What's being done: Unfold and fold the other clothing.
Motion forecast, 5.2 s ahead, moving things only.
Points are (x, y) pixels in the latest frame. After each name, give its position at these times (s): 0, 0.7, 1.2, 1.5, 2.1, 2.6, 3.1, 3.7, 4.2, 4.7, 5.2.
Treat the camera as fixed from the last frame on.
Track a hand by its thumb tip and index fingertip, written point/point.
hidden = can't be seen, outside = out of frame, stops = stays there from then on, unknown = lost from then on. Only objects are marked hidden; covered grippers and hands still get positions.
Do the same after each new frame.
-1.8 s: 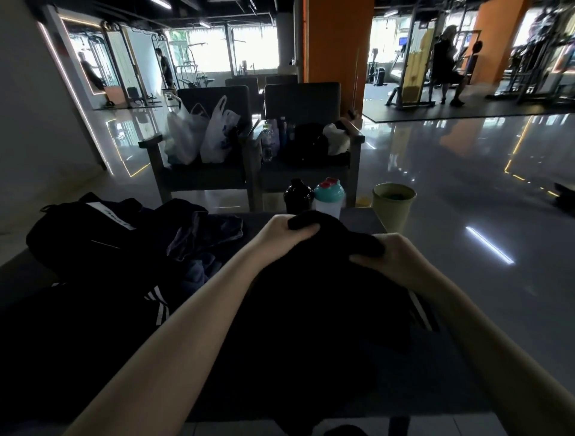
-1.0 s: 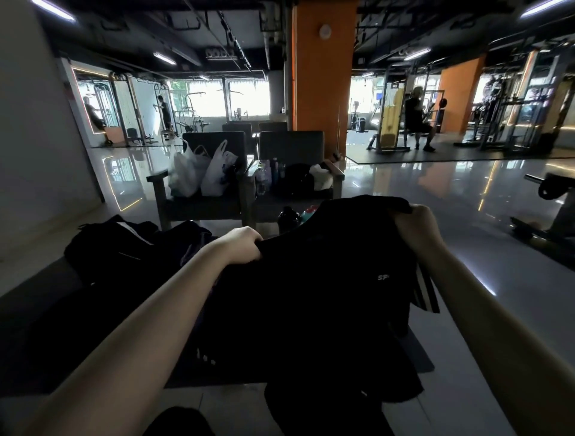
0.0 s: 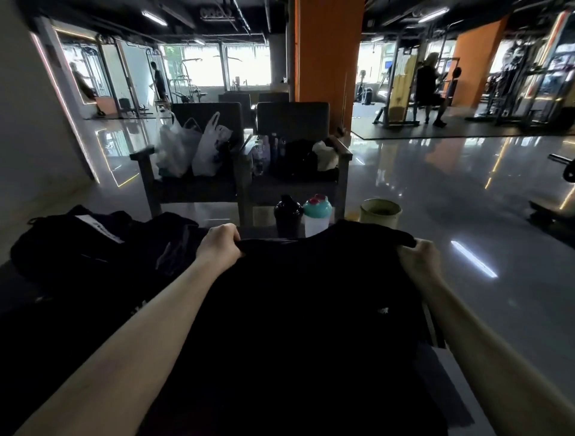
black T-shirt with white-striped sleeves: (310, 324) (308, 317) (304, 309) (306, 312) (315, 338) (332, 345) (332, 341) (329, 338) (325, 331) stops
left hand: (237, 250)/(239, 242) (277, 283)/(267, 271) (273, 271)/(268, 257) (289, 278)/(278, 274) (286, 296)/(281, 280) (325, 296)/(319, 283) (349, 300)/(345, 283) (342, 291)/(341, 284) (327, 271)/(341, 284) (344, 276)/(346, 276) (323, 285)/(319, 269)
right hand: (396, 241)/(401, 257) (330, 285)/(341, 271) (328, 273)/(337, 259) (336, 281)/(341, 281) (339, 301)/(347, 284) (385, 312)/(389, 301) (411, 303)/(411, 315) (385, 298)/(403, 295) (359, 303)/(358, 304) (384, 303)/(388, 306) (360, 299)/(369, 280)

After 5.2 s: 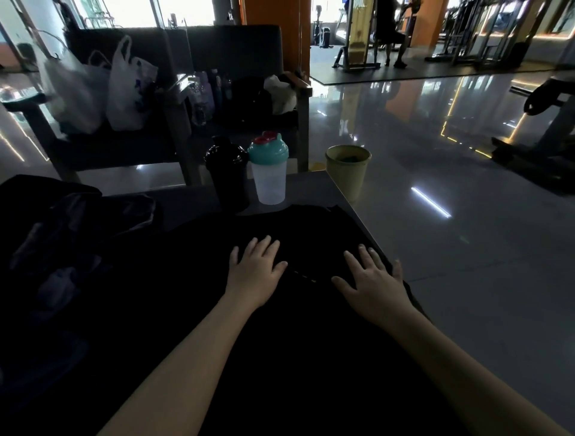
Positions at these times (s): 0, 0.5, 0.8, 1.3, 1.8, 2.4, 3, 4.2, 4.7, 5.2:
black T-shirt with white-striped sleeves: (287, 328) (241, 328) (238, 330) (241, 338) (238, 342) (240, 338) (234, 333) (249, 349) (262, 374) (272, 422)
left hand: (283, 258)/(276, 237) (143, 258)/(138, 261) (129, 270)/(121, 273) (96, 255)/(66, 243) (172, 229)/(174, 243) (160, 263)/(179, 256) (172, 281)/(179, 271) (180, 320)/(176, 290) (184, 366)/(163, 330) outside
right hand: (334, 274)/(345, 245) (238, 284)/(246, 255) (238, 282)/(246, 253) (238, 281)/(246, 254) (238, 282)/(247, 254) (241, 280)/(245, 256) (227, 218)/(227, 226) (219, 276)/(232, 245) (277, 362)/(290, 321) outside/(455, 399)

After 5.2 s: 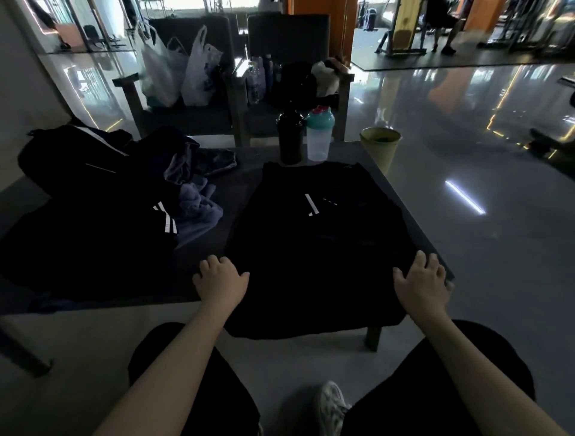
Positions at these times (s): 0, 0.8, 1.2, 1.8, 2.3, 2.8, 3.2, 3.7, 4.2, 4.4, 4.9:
black T-shirt with white-striped sleeves: (322, 252) (315, 239) (315, 242) (331, 260) (340, 252) (326, 211) (313, 210) (313, 207) (311, 201) (313, 194) (312, 205)
left hand: (247, 267)/(224, 260) (234, 199)/(224, 202) (234, 259)/(227, 263) (228, 256)/(217, 237) (202, 225)/(225, 211) (207, 177)/(208, 175) (222, 165)/(218, 177) (230, 165)/(229, 178) (279, 191)/(273, 189) (284, 211)/(273, 201) (238, 237)/(246, 227)
right hand: (395, 269)/(424, 253) (395, 202)/(400, 197) (382, 252)/(391, 256) (444, 240)/(446, 218) (469, 253)/(447, 227) (460, 171)/(458, 187) (408, 173)/(406, 178) (389, 155)/(389, 166) (345, 195)/(350, 192) (347, 213)/(350, 208) (368, 248)/(369, 227)

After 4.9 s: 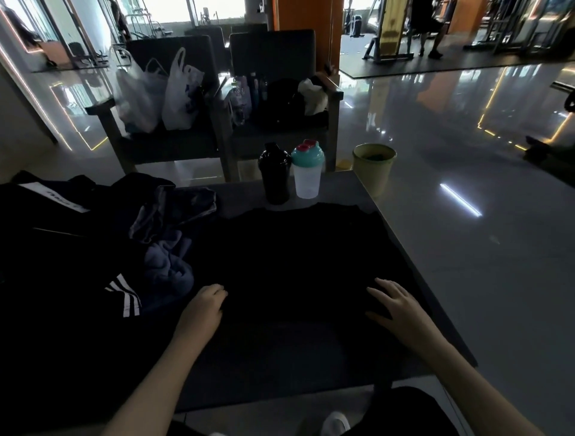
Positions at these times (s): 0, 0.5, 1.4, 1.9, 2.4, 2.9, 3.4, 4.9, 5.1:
black T-shirt with white-striped sleeves: (301, 265) (306, 272) (312, 266) (301, 254) (304, 255) (304, 255) (309, 294) (354, 297) (355, 294)
left hand: (214, 311)/(225, 295) (206, 314)/(221, 303) (203, 256)/(205, 260) (211, 228)/(210, 239) (226, 224)/(217, 221) (271, 250)/(260, 235) (271, 290)/(251, 274) (301, 318)/(323, 285) (334, 316)/(317, 279)
right hand: (370, 317)/(369, 289) (418, 335)/(410, 322) (432, 256)/(430, 242) (389, 215)/(391, 214) (377, 220)/(385, 216) (332, 244)/(346, 228) (341, 286)/(360, 262) (352, 301)/(367, 274) (355, 302)/(368, 273)

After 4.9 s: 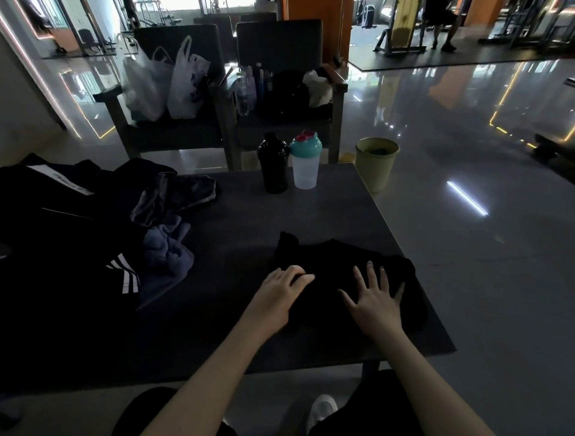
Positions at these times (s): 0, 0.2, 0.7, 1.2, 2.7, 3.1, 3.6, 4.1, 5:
black T-shirt with white-striped sleeves: (341, 283) (343, 280) (343, 281) (339, 280) (320, 283) (318, 285) (313, 275) (308, 274) (309, 282)
left hand: (290, 300)/(312, 270) (320, 299)/(307, 264) (316, 288)/(314, 264) (318, 296)/(313, 272) (296, 288)/(299, 273) (305, 291)/(307, 271) (300, 279)/(302, 276) (299, 294)/(296, 273) (279, 260)/(281, 280)
right hand: (340, 287)/(357, 262) (342, 288)/(357, 261) (381, 290)/(404, 269) (379, 286)/(384, 280) (346, 323)/(335, 309) (334, 320)/(328, 301) (335, 301)/(327, 289) (319, 266)/(325, 259) (332, 272)/(355, 286)

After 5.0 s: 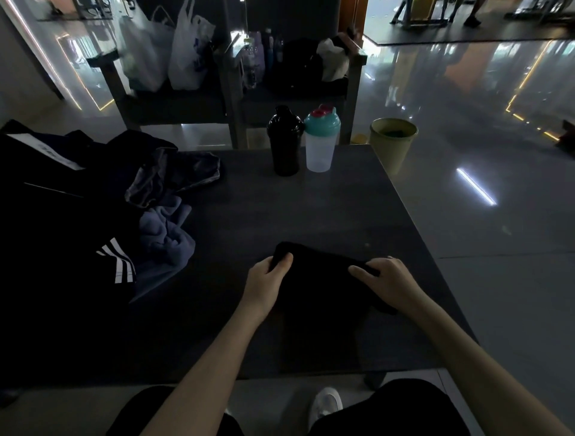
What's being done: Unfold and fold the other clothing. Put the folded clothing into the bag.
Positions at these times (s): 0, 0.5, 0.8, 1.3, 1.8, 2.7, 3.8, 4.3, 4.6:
black T-shirt with white-striped sleeves: (323, 279) (324, 283) (325, 281) (324, 296) (311, 286) (142, 198) (12, 179) (39, 150) (60, 147)
black backpack with a white strip: (47, 173) (47, 173) (47, 173) (47, 173) (47, 173) (47, 173) (47, 173) (54, 164) (65, 171)
left hand: (290, 254)/(292, 275) (288, 251)/(280, 275) (302, 247)/(279, 255) (304, 281)/(287, 267) (288, 296)/(290, 274) (89, 185)/(98, 180) outside outside (22, 151)/(32, 144)
right hand: (349, 268)/(375, 286) (349, 257)/(373, 281) (343, 255)/(366, 277) (333, 279)/(340, 263) (326, 297)/(328, 270) (167, 202)/(167, 180) (26, 186)/(46, 164) (25, 152)/(35, 134) (34, 161)/(50, 150)

